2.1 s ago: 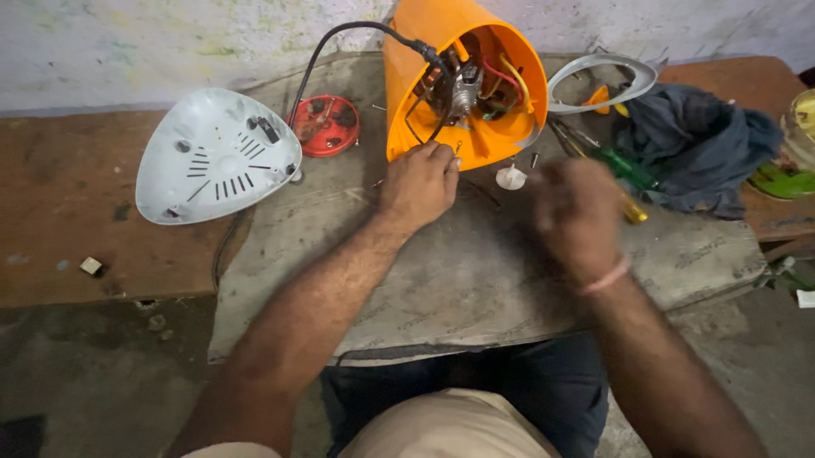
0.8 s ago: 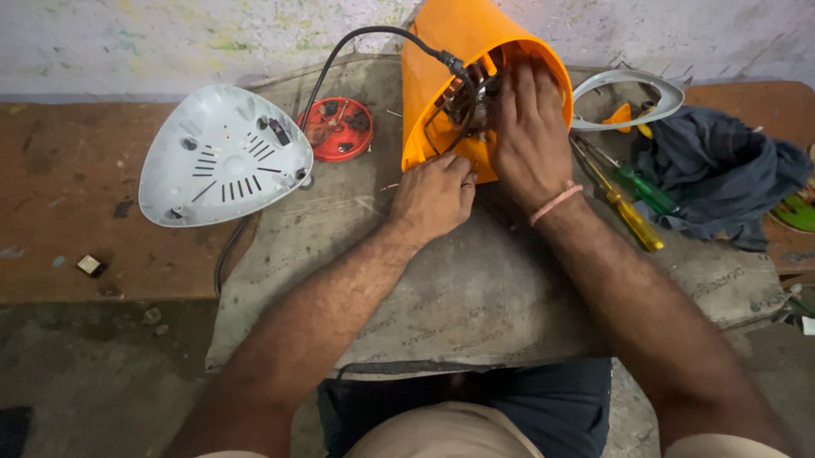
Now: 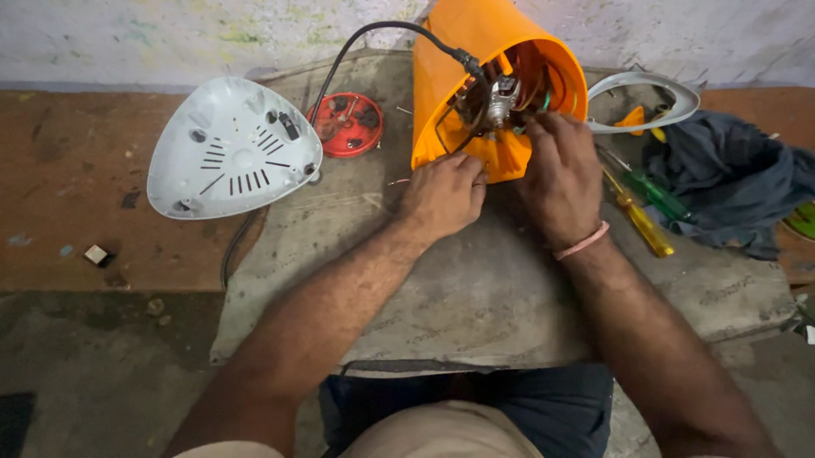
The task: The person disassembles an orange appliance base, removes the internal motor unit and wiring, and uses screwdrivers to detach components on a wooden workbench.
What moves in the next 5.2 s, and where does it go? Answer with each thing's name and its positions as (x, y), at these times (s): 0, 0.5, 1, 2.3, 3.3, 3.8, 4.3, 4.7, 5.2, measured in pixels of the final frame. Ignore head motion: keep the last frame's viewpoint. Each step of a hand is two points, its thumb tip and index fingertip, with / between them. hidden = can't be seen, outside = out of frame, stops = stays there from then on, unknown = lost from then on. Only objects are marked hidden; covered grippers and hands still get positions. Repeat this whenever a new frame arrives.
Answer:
left hand: (481, 179)/(474, 174) (484, 178)/(476, 175) (486, 176)/(476, 177) (486, 175)/(475, 177) (486, 175)/(475, 176) (485, 175)/(475, 176) (488, 174)/(476, 175) (495, 169)/(491, 164) (468, 149)/(476, 137)
right hand: (536, 146)/(531, 112) (527, 130)/(533, 88) (512, 125)/(522, 122) (509, 123)/(519, 117) (511, 122)/(517, 119) (508, 124)/(513, 119) (508, 125)/(512, 116) (524, 137)/(528, 131) (519, 153)/(517, 147)

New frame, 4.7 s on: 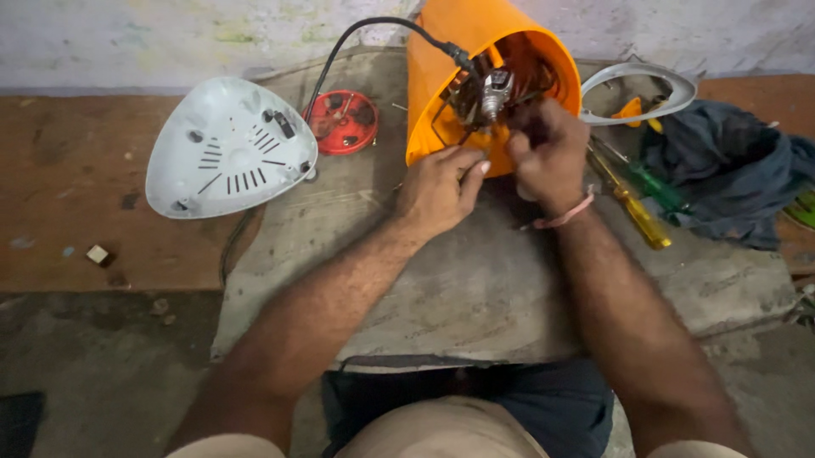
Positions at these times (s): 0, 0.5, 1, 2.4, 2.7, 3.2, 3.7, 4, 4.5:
left hand: (483, 163)/(480, 159) (454, 144)/(462, 132) (476, 156)/(484, 146) (498, 158)/(507, 150) (492, 154)/(493, 151) (493, 153)/(491, 156) (492, 154)/(491, 150) (492, 155)/(492, 146) (498, 154)/(495, 138)
right hand: (513, 130)/(517, 124) (508, 147)/(506, 141) (515, 152)/(516, 147) (530, 139)/(532, 133) (519, 144)/(521, 141) (503, 150)/(506, 145) (501, 150)/(506, 145) (501, 149)/(507, 144) (508, 133)/(510, 128)

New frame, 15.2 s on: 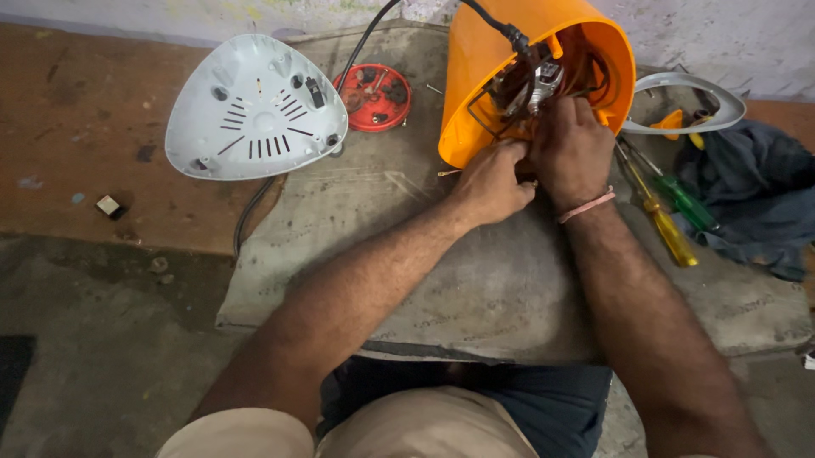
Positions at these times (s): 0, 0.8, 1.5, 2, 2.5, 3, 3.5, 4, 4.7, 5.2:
yellow-handled screwdriver: (656, 211) (656, 211) (656, 211) (656, 211) (656, 211) (665, 194) (612, 207) (579, 196) (576, 194) (574, 191)
left hand: (532, 185)/(528, 154) (533, 183)/(527, 147) (529, 185)/(532, 120) (528, 186)/(529, 110) (526, 188)/(528, 111) (533, 186)/(532, 112) (552, 171)/(562, 123) (551, 178)/(572, 125) (552, 175)/(572, 123) (550, 171)/(568, 121)
right hand: (544, 119)/(553, 111) (541, 114)/(555, 111) (519, 272)/(522, 270) (492, 347)/(494, 343) (530, 417)/(518, 411) (673, 213)/(688, 217) (621, 236)/(628, 233) (577, 227)/(583, 219) (573, 229)/(582, 217) (577, 234)/(592, 211)

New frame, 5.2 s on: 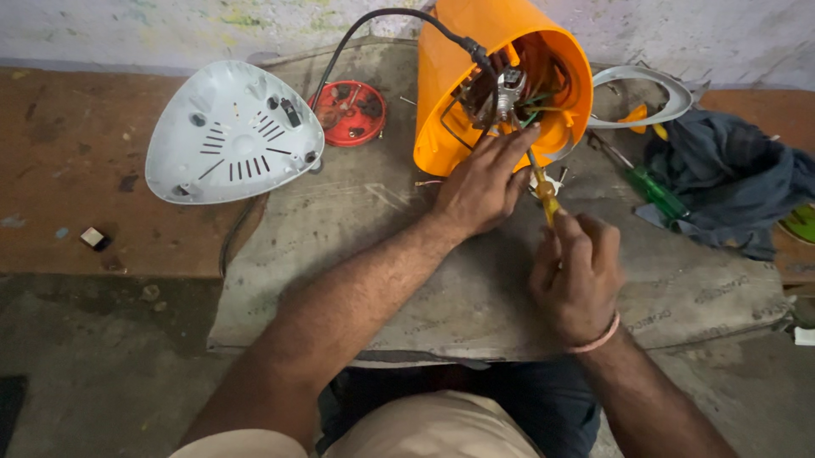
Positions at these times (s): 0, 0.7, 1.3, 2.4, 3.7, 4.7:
orange appliance housing with motor: (502, 76) (504, 74) (502, 73) (508, 76) (505, 81) (500, 94)
left hand: (525, 173)/(537, 124) (525, 167)/(534, 121) (527, 167)/(539, 122) (516, 179)/(516, 144) (520, 182)/(524, 153) (427, 124)/(428, 72)
right hand: (553, 233)/(563, 210) (543, 241)/(571, 212) (544, 236)/(563, 210) (546, 231)/(562, 209) (537, 217)/(561, 200) (544, 232)/(561, 187)

